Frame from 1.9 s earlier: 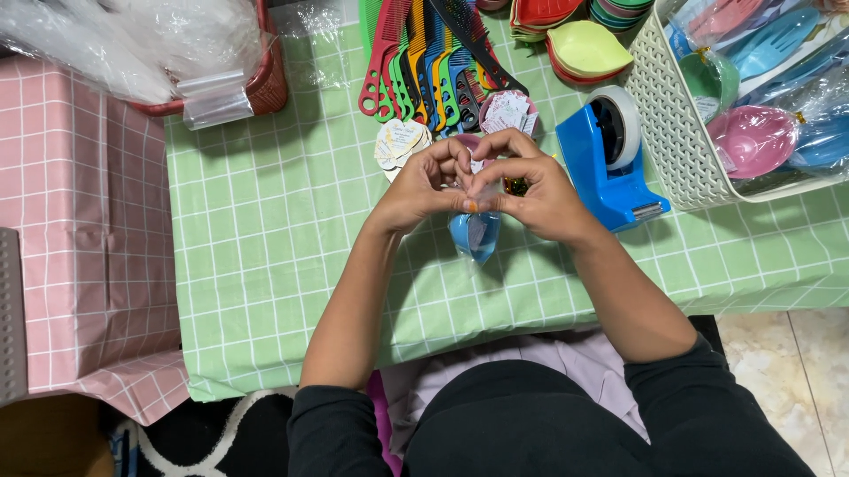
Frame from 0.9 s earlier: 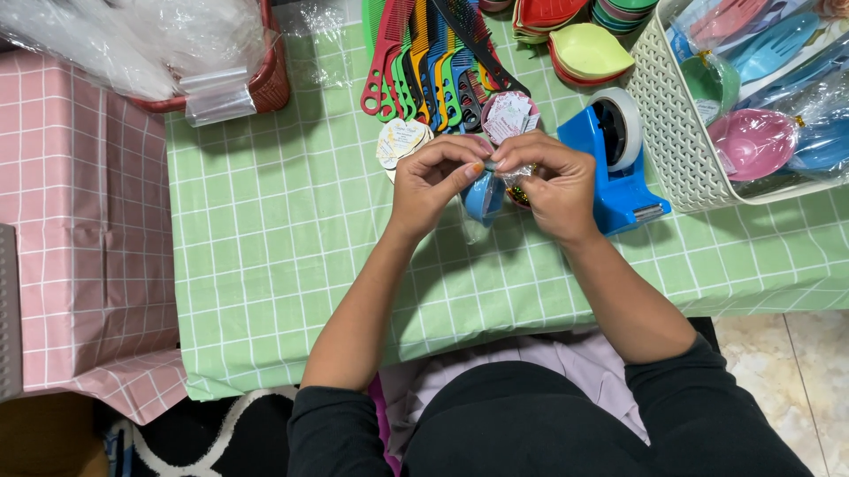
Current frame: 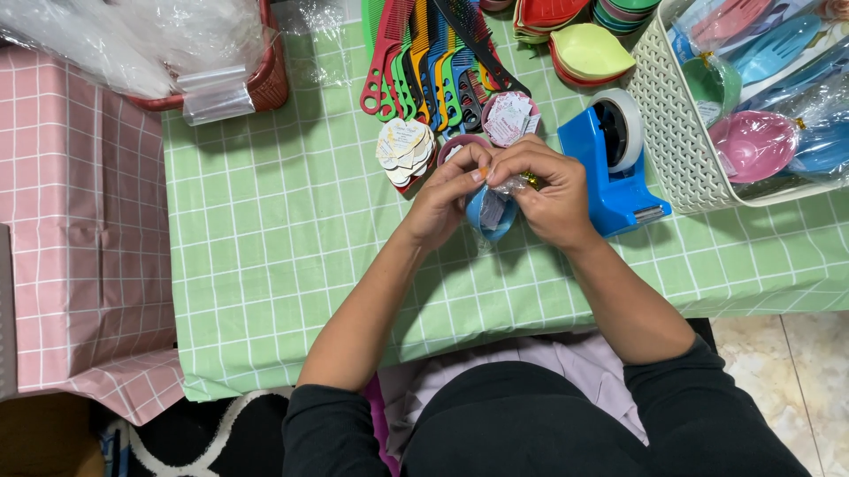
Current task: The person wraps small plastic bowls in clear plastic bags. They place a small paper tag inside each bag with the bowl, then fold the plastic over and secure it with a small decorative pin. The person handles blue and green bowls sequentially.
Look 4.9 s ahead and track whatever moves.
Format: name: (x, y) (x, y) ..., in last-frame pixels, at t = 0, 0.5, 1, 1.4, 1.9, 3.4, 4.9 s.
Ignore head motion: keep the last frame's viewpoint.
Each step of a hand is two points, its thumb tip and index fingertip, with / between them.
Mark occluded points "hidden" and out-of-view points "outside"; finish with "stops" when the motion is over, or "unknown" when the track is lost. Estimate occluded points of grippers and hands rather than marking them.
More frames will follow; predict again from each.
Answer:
blue bowl wrapped in clear plastic: (491, 212) (487, 199) (485, 203) (484, 207) (487, 214) (484, 195) (488, 196)
left hand: (482, 175)/(486, 170) (486, 157)/(484, 152) (498, 181)/(496, 158) (498, 175)/(496, 159) (502, 179)/(504, 171) (468, 149)/(477, 132) (472, 150)/(470, 149)
right hand: (494, 172)/(492, 185) (487, 159)/(495, 154) (500, 148)/(505, 139) (502, 152)/(497, 139) (499, 148)/(508, 143) (485, 158)/(493, 134) (487, 159)/(495, 150)

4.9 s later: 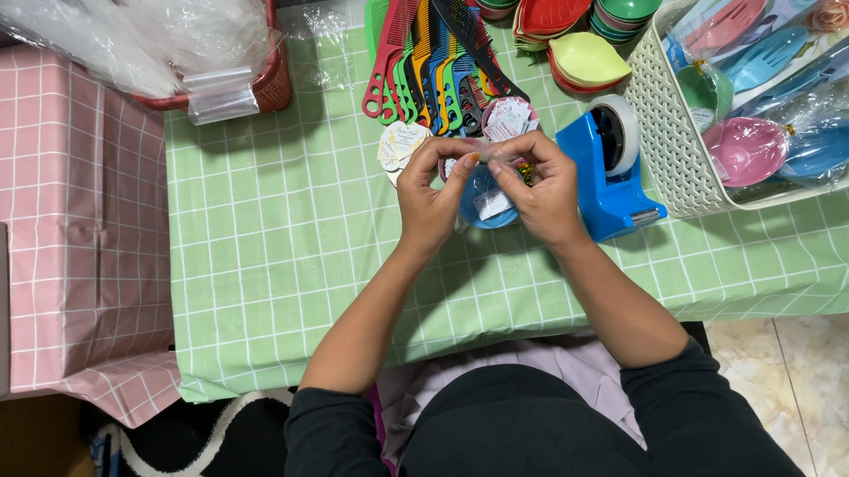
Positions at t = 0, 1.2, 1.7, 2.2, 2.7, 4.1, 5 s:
blue bowl wrapped in clear plastic: (490, 197) (489, 212) (529, 185) (824, 91) (765, 97) (776, 97) (776, 97)
left hand: (475, 152)/(473, 151) (466, 147)/(468, 152) (431, 139)/(457, 149) (461, 158)/(473, 162) (460, 157)/(465, 161) (180, 72)/(164, 42) (98, 27)/(108, 24)
right hand: (489, 161)/(497, 153) (481, 176)/(487, 141) (564, 145)/(587, 113) outside outside (585, 217)/(578, 213) (576, 221)/(571, 219)

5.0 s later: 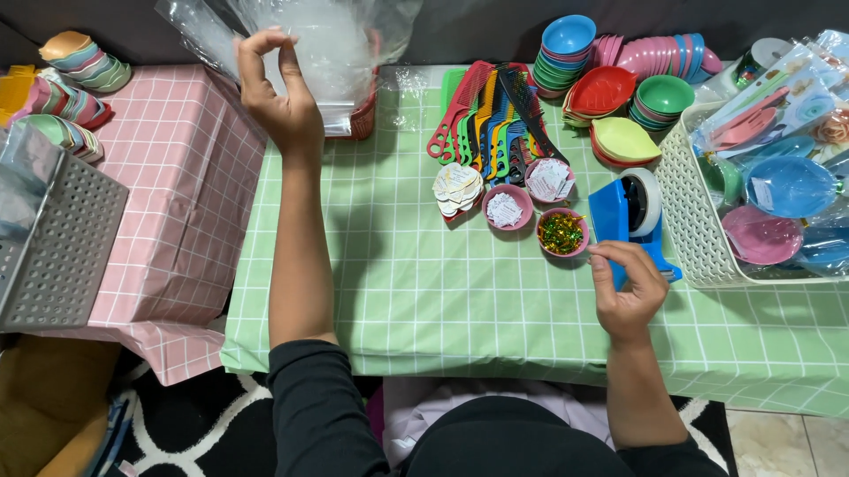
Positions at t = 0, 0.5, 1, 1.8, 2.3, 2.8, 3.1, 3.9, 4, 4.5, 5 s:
clear plastic bag: (318, 53) (421, 137) (458, 169) (482, 199) (484, 206) (482, 195) (474, 197) (498, 155) (496, 151) (477, 158) (483, 169)
left hand: (282, 47)/(290, 46) (391, 131)/(393, 131) (408, 153)/(404, 150) (430, 163)/(419, 147) (441, 183)/(441, 149) (442, 178)/(448, 148) (451, 186)/(449, 141) (477, 213)/(473, 168) (484, 213)/(483, 175) (482, 210)/(469, 166) (483, 209)/(461, 154)
right hand: (597, 252)/(592, 250) (558, 238)/(547, 235) (491, 206)/(491, 216) (539, 180)/(531, 181) (543, 177)/(539, 183) (542, 185)/(539, 176) (522, 183)/(491, 183) (535, 194)/(517, 157) (531, 197)/(512, 160) (498, 214)/(479, 178) (560, 185)/(527, 157)

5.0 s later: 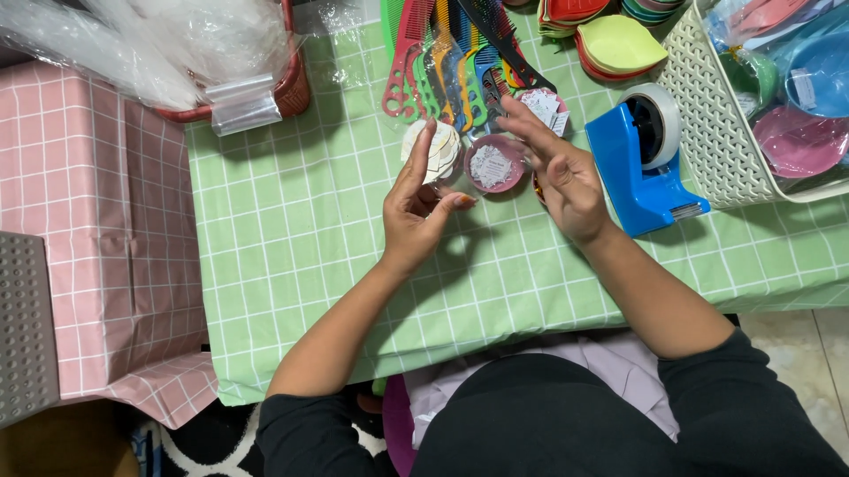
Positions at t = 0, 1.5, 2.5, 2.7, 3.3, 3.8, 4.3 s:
clear plastic bag: (454, 143) (477, 198) (495, 240) (471, 242) (478, 245) (490, 233) (486, 226)
left hand: (463, 193)/(422, 130) (458, 193)/(443, 138) (472, 215)/(472, 185) (459, 206)/(460, 182) (486, 244)/(491, 231) (489, 235)/(481, 244) (471, 218)/(465, 214)
right hand: (559, 158)/(507, 121) (519, 160)/(501, 134) (485, 184)/(493, 188) (486, 192)/(497, 205) (493, 209)/(477, 212) (494, 198)/(478, 198) (609, 67)/(602, 63)

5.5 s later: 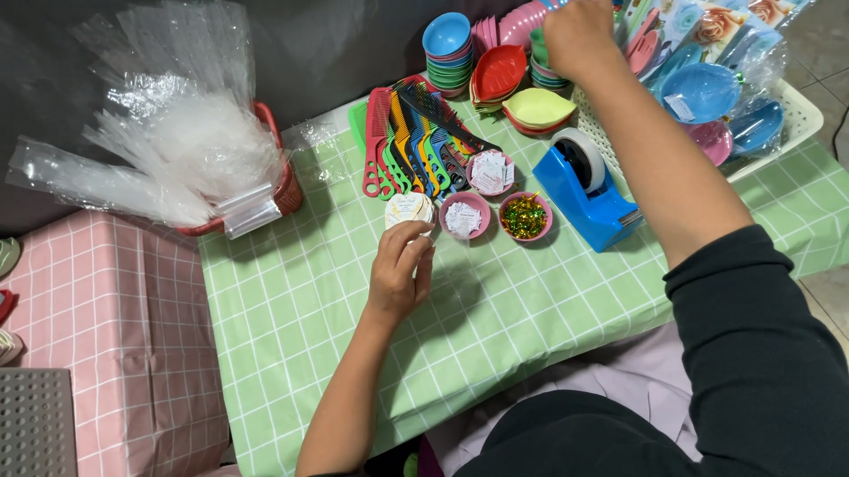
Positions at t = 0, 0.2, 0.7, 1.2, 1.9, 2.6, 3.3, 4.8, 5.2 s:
clear plastic bag: (458, 262) (451, 273) (447, 283) (443, 280) (444, 275) (443, 281) (443, 278) (452, 266) (460, 273)
small green plastic bowl: (541, 41) (532, 19) (446, 161) (441, 200) (439, 209) (436, 221) (430, 215) (447, 227) (448, 230)
left hand: (427, 247)/(427, 244) (413, 240)/(418, 239) (429, 230)/(433, 236) (427, 228)/(430, 229) (430, 231)/(410, 220) (427, 233)/(412, 204) (415, 234)/(403, 199) (423, 231)/(421, 205) (426, 232)/(427, 208)
right hand: (563, 48)/(561, 51) (556, 33)/(546, 27) (465, 183)/(459, 184) (466, 203)/(460, 213) (457, 221)/(463, 223) (452, 222)/(458, 223) (458, 217)/(449, 179) (458, 206)/(463, 206) (456, 199)/(460, 204)

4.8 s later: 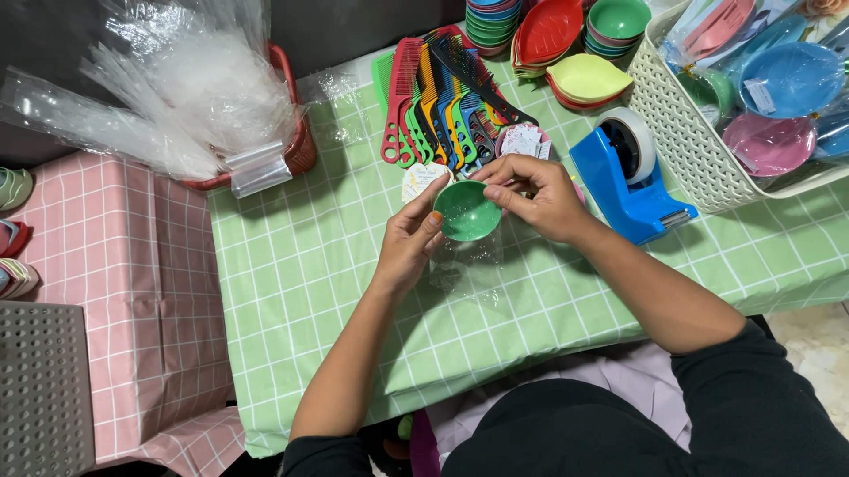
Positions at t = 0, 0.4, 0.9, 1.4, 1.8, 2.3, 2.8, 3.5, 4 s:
small green plastic bowl: (468, 211) (469, 214) (450, 206) (447, 200) (461, 209) (467, 215) stops
small white paper tag: hidden hidden hidden hidden (493, 158) (470, 180) (463, 188) (458, 207) (466, 210)
left hand: (441, 211)/(441, 180) (444, 211)/(447, 185) (427, 202)/(428, 182) (426, 199)/(413, 185) (443, 208)/(429, 192) (451, 215)/(441, 199) stops
right hand: (483, 189)/(488, 189) (482, 181)/(486, 187) (486, 177)/(486, 175) (494, 199)/(492, 190) (507, 149)/(503, 150) (482, 174)/(484, 170) (477, 176)/(475, 177) (469, 196)/(458, 198) (467, 189)/(461, 185)

